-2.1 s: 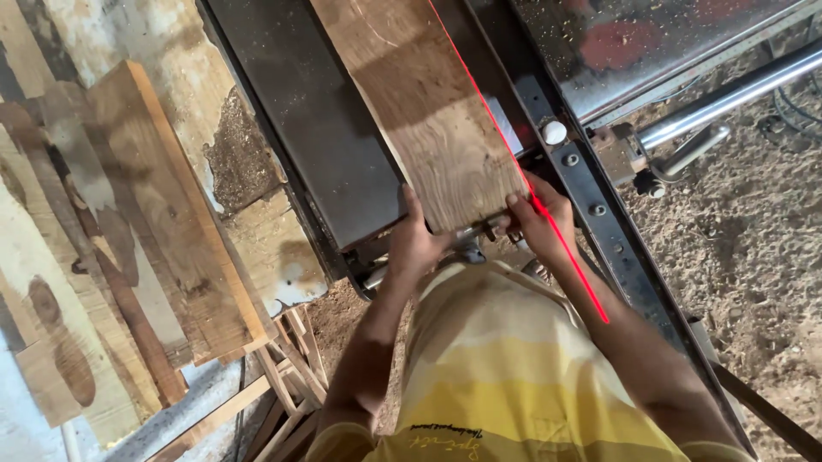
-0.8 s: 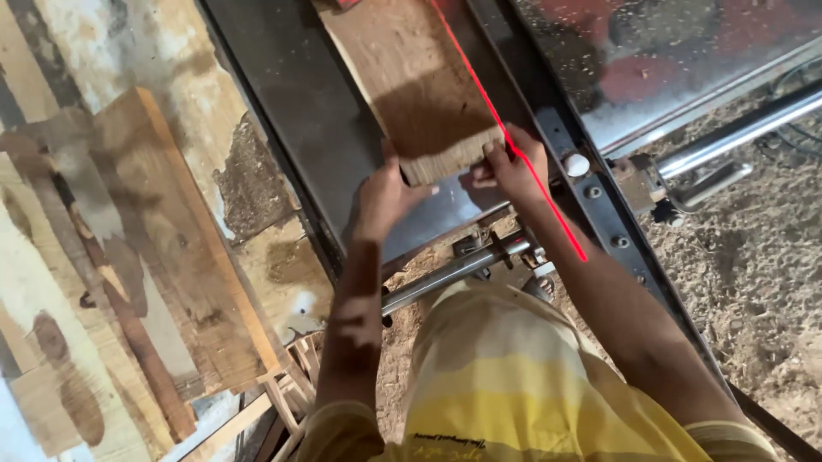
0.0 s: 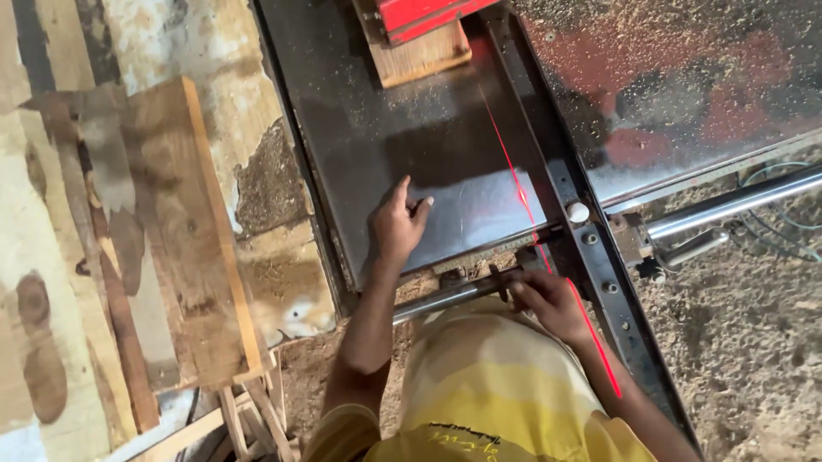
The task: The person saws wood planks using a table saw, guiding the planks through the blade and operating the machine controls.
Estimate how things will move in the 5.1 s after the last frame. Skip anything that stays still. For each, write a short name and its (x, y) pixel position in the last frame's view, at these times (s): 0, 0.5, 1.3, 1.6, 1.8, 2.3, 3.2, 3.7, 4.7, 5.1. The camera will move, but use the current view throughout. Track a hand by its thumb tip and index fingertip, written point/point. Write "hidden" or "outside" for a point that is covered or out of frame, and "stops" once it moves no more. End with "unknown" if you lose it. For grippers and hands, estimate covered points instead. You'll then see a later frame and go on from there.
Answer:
pale plank with dark knot: (39, 289) (39, 289) (39, 289) (39, 289) (39, 289) (47, 302) (54, 301) stops
left hand: (430, 203)/(408, 178) (490, 333)/(472, 300) (396, 352)/(376, 318) (166, 316)/(128, 307) (93, 311)/(13, 309) (94, 317)/(13, 314) (97, 313)/(16, 313) (96, 313)/(15, 314) (99, 309)/(18, 310) (102, 311)/(23, 311)
right hand: (518, 286)/(511, 282) (545, 375)/(532, 359) (477, 413)/(466, 395) (410, 409)/(402, 392) (396, 403)/(390, 387) (403, 401)/(397, 385) (407, 414)/(403, 393) (404, 415)/(401, 394) (411, 407)/(408, 388) (449, 383)/(446, 368)

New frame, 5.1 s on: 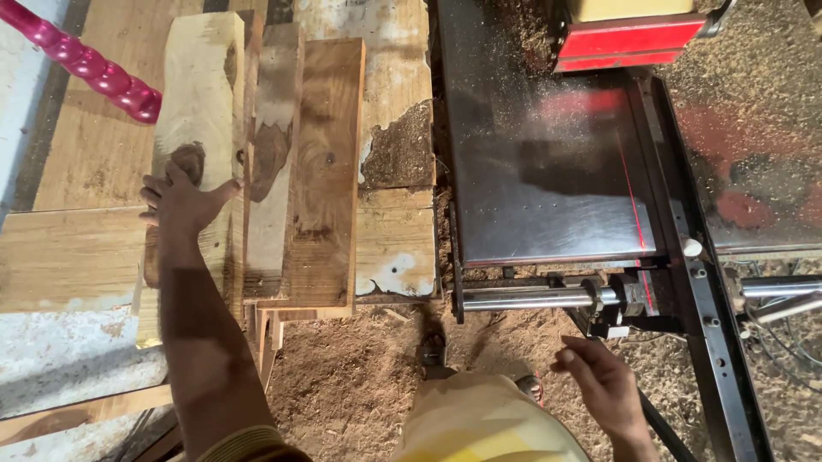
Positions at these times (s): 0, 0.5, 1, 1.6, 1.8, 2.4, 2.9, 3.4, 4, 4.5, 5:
brown wood plank: hidden hidden hidden hidden hidden hidden outside (488, 33) (538, 170) (626, 257) (647, 207)
pale plank with dark knot: (197, 167) (196, 162) (194, 159) (176, 163) stops
left hand: (242, 187)/(164, 162) (241, 186)/(163, 158) (243, 181)/(164, 150) (438, 234)/(414, 205) (502, 273)/(474, 245) (503, 167)/(480, 141) (482, 84)/(455, 59) (500, 106)/(467, 85) (544, 270)/(512, 231) (589, 323)/(588, 248) (592, 260)/(594, 185)
right hand: (569, 358)/(562, 345) (561, 357)/(555, 342) (591, 356)/(585, 341) (742, 396)/(761, 404) (734, 391)/(758, 390) (747, 381)/(757, 385) (735, 371)/(742, 370) (737, 336)/(748, 339) (607, 287)/(615, 278) (688, 417)/(682, 420) (679, 365)/(687, 374)

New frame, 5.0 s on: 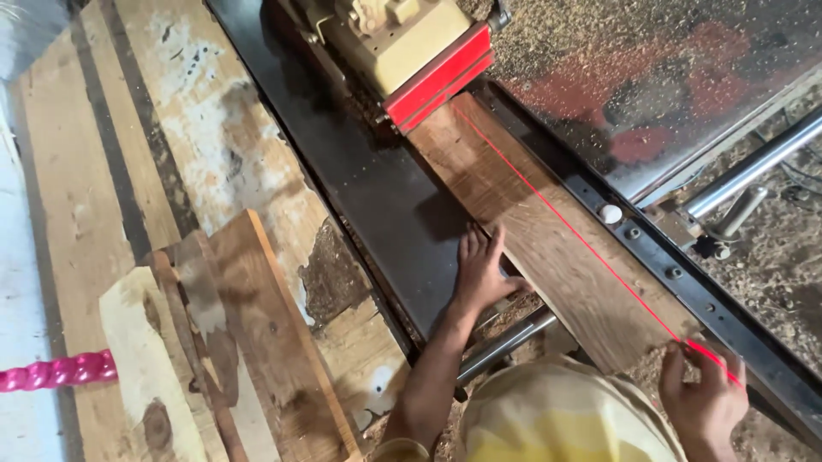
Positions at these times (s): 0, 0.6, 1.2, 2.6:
brown wood plank: (539, 231) (500, 171) (478, 153) (427, 101)
left hand: (534, 292)/(493, 224) (489, 233)/(441, 179) (537, 280)/(481, 224) (435, 158)/(420, 148)
right hand: (672, 348)/(686, 352) (554, 249)/(559, 241) (542, 232)/(545, 223) (551, 242)/(550, 234)

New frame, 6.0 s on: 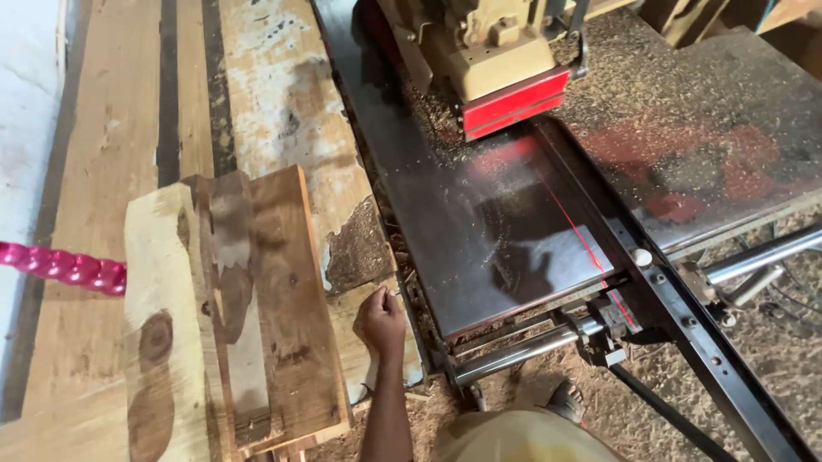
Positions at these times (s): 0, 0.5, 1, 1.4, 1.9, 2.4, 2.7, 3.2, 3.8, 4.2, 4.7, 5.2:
brown wood plank: (506, 131) (506, 131) (506, 131) (506, 131) (447, 144) (502, 232) (542, 278) (608, 277) (602, 234) (565, 189) (558, 155) (548, 125)
left hand: (391, 292)/(386, 288) (393, 293)/(389, 289) (411, 268)/(406, 263) (433, 219)/(422, 213) (477, 206)/(447, 186) (561, 318)/(517, 286) (564, 337)/(525, 291) (608, 341)/(582, 270) (597, 314)/(575, 248) (560, 257)/(534, 197) (581, 284)/(550, 222) (558, 253)/(530, 194)

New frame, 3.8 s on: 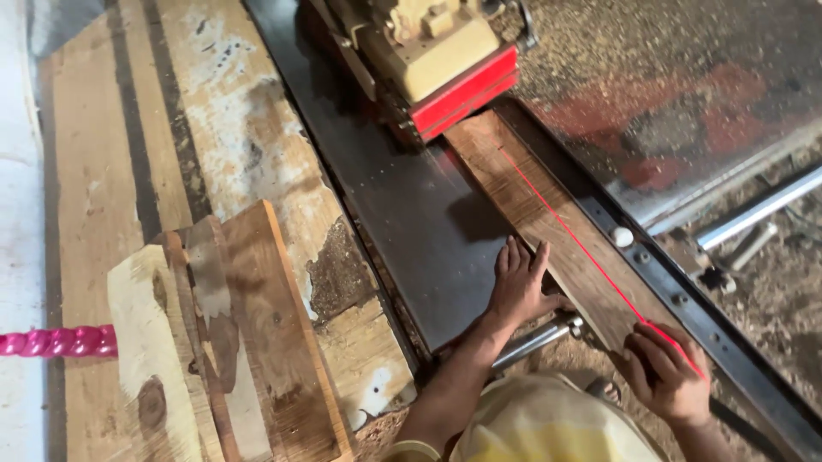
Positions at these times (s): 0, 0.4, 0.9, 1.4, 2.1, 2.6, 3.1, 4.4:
brown wood plank: (555, 231) (507, 187) (490, 146) (478, 115) (457, 104) stops
left hand: (572, 305)/(541, 239) (529, 249)/(491, 190) (553, 274)/(513, 214) (528, 243)/(490, 185) (473, 165)/(459, 151) (470, 158)/(462, 150) (510, 225)/(501, 209) (510, 256)/(509, 252)
right hand: (627, 349)/(634, 336) (571, 280)/(575, 266) (564, 250)/(563, 238) (537, 203)/(536, 198) (515, 229)/(515, 216) (521, 252)/(522, 234) (534, 293)/(534, 279) (728, 326)/(724, 349)

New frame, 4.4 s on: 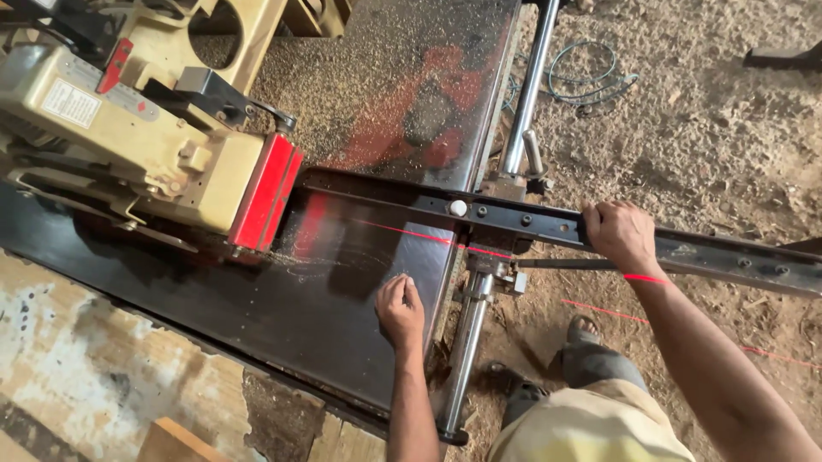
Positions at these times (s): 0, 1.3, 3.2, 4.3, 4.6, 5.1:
brown wood plank: (250, 204) (250, 204) (250, 204) (435, 278) (450, 235) (451, 229)
left hand: (408, 281)/(405, 278) (486, 354)/(480, 350) (260, 312)/(240, 320) (536, 303)/(468, 296) (545, 270)/(483, 253) (538, 265)/(476, 246)
right hand: (585, 205)/(598, 221) (585, 203)/(586, 201) unknown

